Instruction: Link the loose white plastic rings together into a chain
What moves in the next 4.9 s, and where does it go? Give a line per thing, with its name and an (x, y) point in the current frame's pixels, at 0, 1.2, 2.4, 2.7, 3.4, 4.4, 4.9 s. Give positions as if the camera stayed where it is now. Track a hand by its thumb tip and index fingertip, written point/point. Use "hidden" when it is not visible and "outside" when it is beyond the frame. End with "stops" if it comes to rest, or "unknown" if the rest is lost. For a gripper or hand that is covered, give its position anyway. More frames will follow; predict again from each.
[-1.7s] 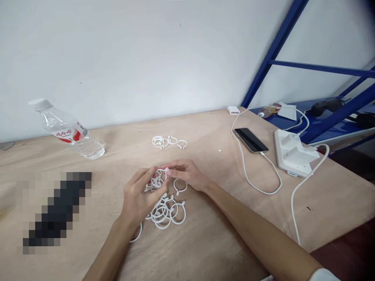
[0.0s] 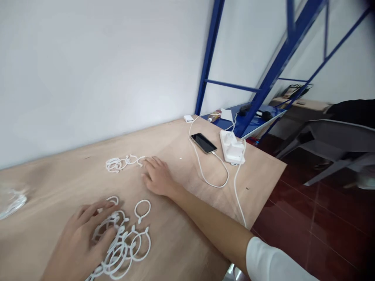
white plastic ring: (142, 161) (106, 207) (103, 213) (102, 214) hidden hidden hidden
white plastic ring: hidden hidden hidden hidden hidden (105, 163) (128, 172)
left hand: (112, 221)/(119, 206) (113, 209)/(106, 198) (113, 210)/(112, 210) (113, 210)/(112, 207) (120, 224)/(121, 206) (109, 161)/(110, 165) (131, 174)/(131, 174)
right hand: (142, 175)/(138, 163) (116, 192)/(116, 192) (112, 199)/(110, 210) (113, 200)/(112, 210) (131, 185)/(133, 193) (127, 189)/(134, 198) (128, 189)/(130, 196)

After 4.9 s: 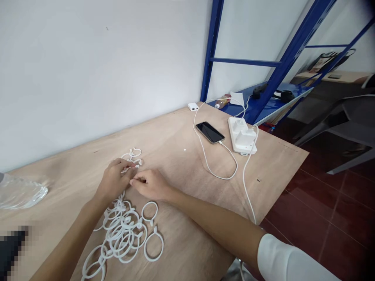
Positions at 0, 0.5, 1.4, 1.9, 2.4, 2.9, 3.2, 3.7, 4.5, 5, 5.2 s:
white plastic ring: (131, 165) (134, 170) (124, 182) (114, 200) (106, 205) (108, 204) (109, 207) (110, 209) hidden hidden hidden
white plastic ring: hidden hidden hidden (117, 165) (117, 165) (117, 165) (117, 165) (117, 165) (126, 160) (120, 174) (118, 191)
left hand: (134, 167)/(134, 167) (130, 175)/(134, 167) (117, 181)/(125, 177) (111, 197)/(114, 182) (115, 203)/(114, 190) (114, 205)/(113, 190) (115, 206)/(112, 190) (117, 206)/(117, 190) (130, 166)/(130, 162) (122, 182)/(121, 182) (122, 199)/(115, 193)
right hand: (131, 182)/(134, 189) (143, 175)/(135, 171) (136, 175)/(123, 178) (124, 189)/(118, 189) (120, 190)/(117, 186) (115, 197)/(110, 193) (114, 204)/(110, 202) (116, 204)/(114, 206) (130, 175)/(139, 182) (139, 163)/(150, 182) (141, 159)/(139, 184)

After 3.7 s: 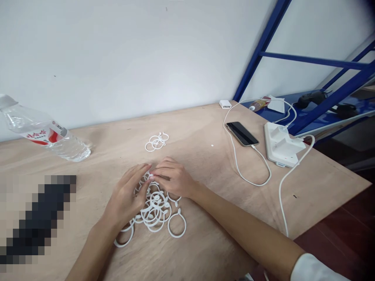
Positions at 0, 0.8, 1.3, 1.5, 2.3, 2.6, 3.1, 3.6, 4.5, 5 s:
white plastic ring: (155, 142) (157, 142) (157, 152) (154, 166) (148, 174) (150, 175) (152, 177) (157, 179) (164, 178) (164, 178)
left hand: (150, 180)/(152, 165) (159, 148)/(158, 145) (158, 160)/(154, 160) (157, 174)/(149, 168) (149, 183)/(144, 165) (154, 183)/(143, 167) (157, 181)/(143, 171) (161, 180)/(148, 179) (155, 155)/(149, 148) (155, 155)/(146, 142)
right hand: (150, 178)/(148, 178) (164, 155)/(170, 164) (175, 146)/(180, 166) (178, 143)/(170, 166) (156, 170)/(152, 174) (158, 164)/(154, 172) (155, 162)/(149, 165) (155, 164)/(153, 169) (161, 159)/(159, 168) (166, 153)/(163, 161)

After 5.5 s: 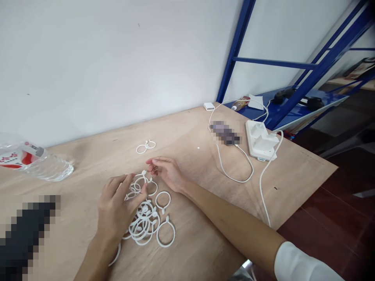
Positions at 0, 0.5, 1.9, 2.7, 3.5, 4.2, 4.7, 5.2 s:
white plastic ring: (141, 149) (141, 149) (142, 148) (130, 168) (139, 179) (140, 182) stops
white plastic ring: (151, 144) (151, 144) (151, 144) (141, 162) (144, 158) stops
left hand: (143, 184)/(138, 176) (142, 187)/(138, 179) (146, 155)/(144, 153) (138, 168)/(137, 164) (144, 184)/(134, 169) (145, 187)/(139, 178) (144, 186)/(144, 181) (143, 187)/(139, 173)
right hand: (152, 161)/(147, 163) (142, 172)/(137, 175) (139, 194)/(137, 188) (151, 163)/(148, 164) (145, 169)/(144, 172) (144, 171)/(144, 175) (143, 173)/(142, 176) (142, 177)/(140, 176)

